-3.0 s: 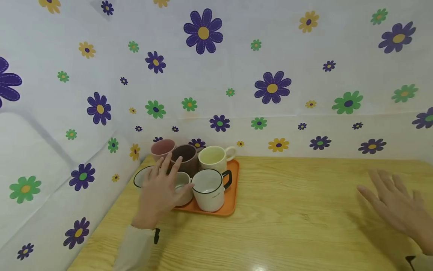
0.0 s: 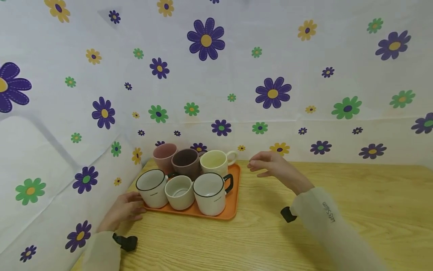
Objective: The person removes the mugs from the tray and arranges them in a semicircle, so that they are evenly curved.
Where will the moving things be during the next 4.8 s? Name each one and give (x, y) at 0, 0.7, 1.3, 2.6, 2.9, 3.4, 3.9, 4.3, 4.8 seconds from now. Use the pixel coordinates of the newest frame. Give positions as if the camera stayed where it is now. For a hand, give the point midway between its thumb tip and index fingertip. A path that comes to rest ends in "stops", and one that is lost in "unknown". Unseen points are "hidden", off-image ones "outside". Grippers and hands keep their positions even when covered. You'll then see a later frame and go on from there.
white mug with black rim and handle: (210, 193) (210, 193) (210, 193) (214, 191) (219, 184) (229, 181) (242, 181) (251, 181) (260, 184)
right hand: (251, 162) (231, 169) (225, 174) (228, 182) (234, 177) (246, 176) (259, 176) (268, 176) (276, 180)

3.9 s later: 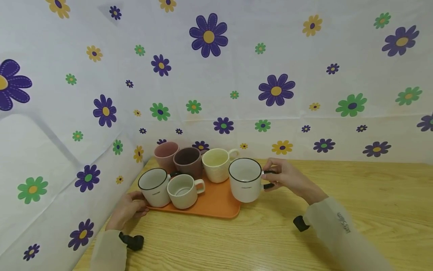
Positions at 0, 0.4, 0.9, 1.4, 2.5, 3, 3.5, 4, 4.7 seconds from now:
white mug with black rim and handle: (245, 180) (255, 180) (263, 183) (270, 187) (276, 193) stops
right hand: (262, 174) (271, 175) (279, 178) (286, 183) (293, 189) (293, 183) (278, 150) (259, 147) (238, 153)

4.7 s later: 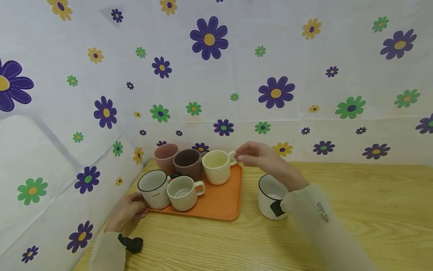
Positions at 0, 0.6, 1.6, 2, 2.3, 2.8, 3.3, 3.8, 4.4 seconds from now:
small pale gray mug: (182, 193) (182, 193) (182, 193) (182, 193) (182, 193) (182, 193) (182, 194) (183, 194) (190, 190)
right hand: (239, 155) (227, 165) (214, 174) (210, 179) (206, 181) (201, 186) (198, 188) (197, 187) (204, 182)

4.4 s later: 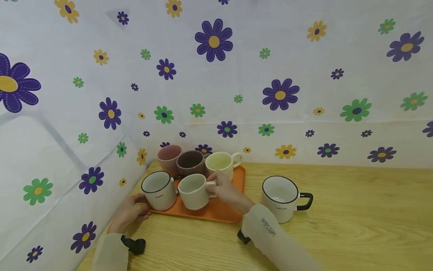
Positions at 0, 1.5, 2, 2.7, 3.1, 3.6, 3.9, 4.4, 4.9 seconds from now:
small pale gray mug: (194, 191) (210, 168) (221, 161) (238, 155) (248, 153) (262, 153) (269, 155) (279, 155) (284, 158)
right hand: (208, 183) (227, 163) (238, 155) (255, 151) (264, 149) (277, 149) (285, 150) (294, 152) (300, 154)

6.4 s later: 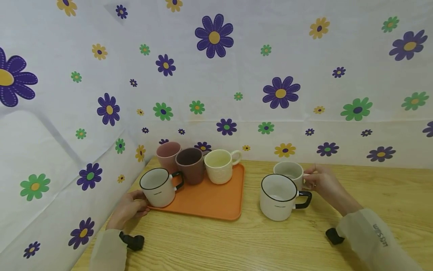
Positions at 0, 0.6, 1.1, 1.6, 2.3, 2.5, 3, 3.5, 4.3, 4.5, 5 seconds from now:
right hand: (301, 174) (299, 179) (295, 178) (299, 167) (280, 145) (274, 143) (249, 145) (230, 153) (212, 167) (210, 169) (199, 172)

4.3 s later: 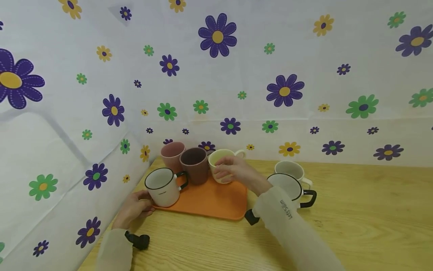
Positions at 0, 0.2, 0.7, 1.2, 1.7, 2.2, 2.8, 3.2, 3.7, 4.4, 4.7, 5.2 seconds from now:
white mug with black rim and handle: (162, 187) (162, 187) (162, 187) (162, 187) (162, 187) (162, 187) (163, 187) (166, 185) (166, 186) (166, 187) (167, 184) (170, 179)
right hand: (217, 165) (214, 168) (204, 171) (195, 173) (191, 175) (188, 173) (184, 176) (185, 177) (182, 180) (179, 183) (182, 180) (187, 174)

